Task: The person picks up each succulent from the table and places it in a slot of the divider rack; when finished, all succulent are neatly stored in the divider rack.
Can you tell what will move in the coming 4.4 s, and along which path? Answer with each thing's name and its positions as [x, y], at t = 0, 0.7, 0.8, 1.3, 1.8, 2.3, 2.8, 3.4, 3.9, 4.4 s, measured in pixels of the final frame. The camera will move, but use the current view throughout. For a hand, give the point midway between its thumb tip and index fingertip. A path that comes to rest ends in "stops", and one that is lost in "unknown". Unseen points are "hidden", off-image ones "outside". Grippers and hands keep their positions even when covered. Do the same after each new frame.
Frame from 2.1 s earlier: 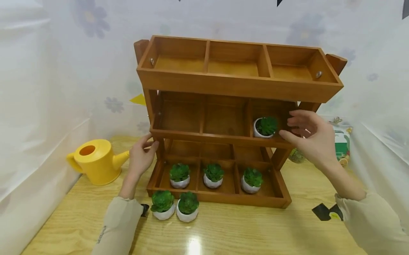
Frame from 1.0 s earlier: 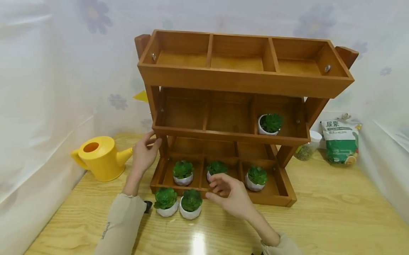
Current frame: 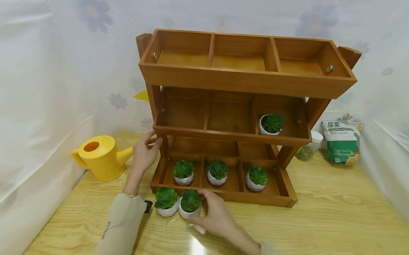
succulent in white pot: [190, 205] [190, 211] [189, 212] [191, 213] [192, 206] [208, 165] [219, 130] [223, 114] [223, 110] [221, 109]
right hand: [192, 205] [190, 212] [190, 212] [191, 212] [194, 202] [210, 161] [221, 127] [225, 111] [225, 103] [221, 104]

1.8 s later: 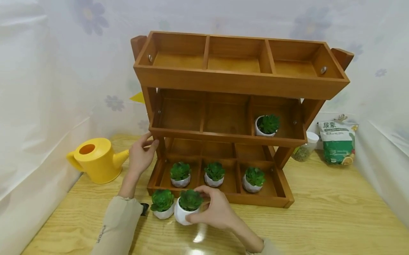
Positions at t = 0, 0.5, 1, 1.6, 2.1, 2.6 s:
succulent in white pot: [189, 208] [204, 166] [214, 132] [219, 116] [219, 111] [217, 110]
right hand: [191, 204] [206, 163] [217, 129] [221, 113] [221, 104] [217, 106]

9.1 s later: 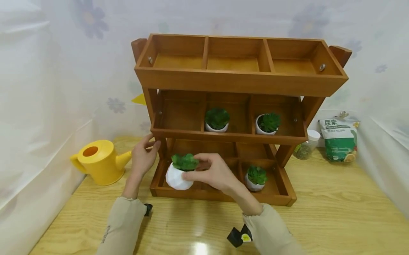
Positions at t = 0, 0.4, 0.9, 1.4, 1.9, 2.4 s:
succulent in white pot: [181, 173] [185, 149] [183, 129] [174, 118] [177, 112] [176, 110]
right hand: [188, 169] [191, 146] [188, 127] [178, 114] [180, 109] [179, 104]

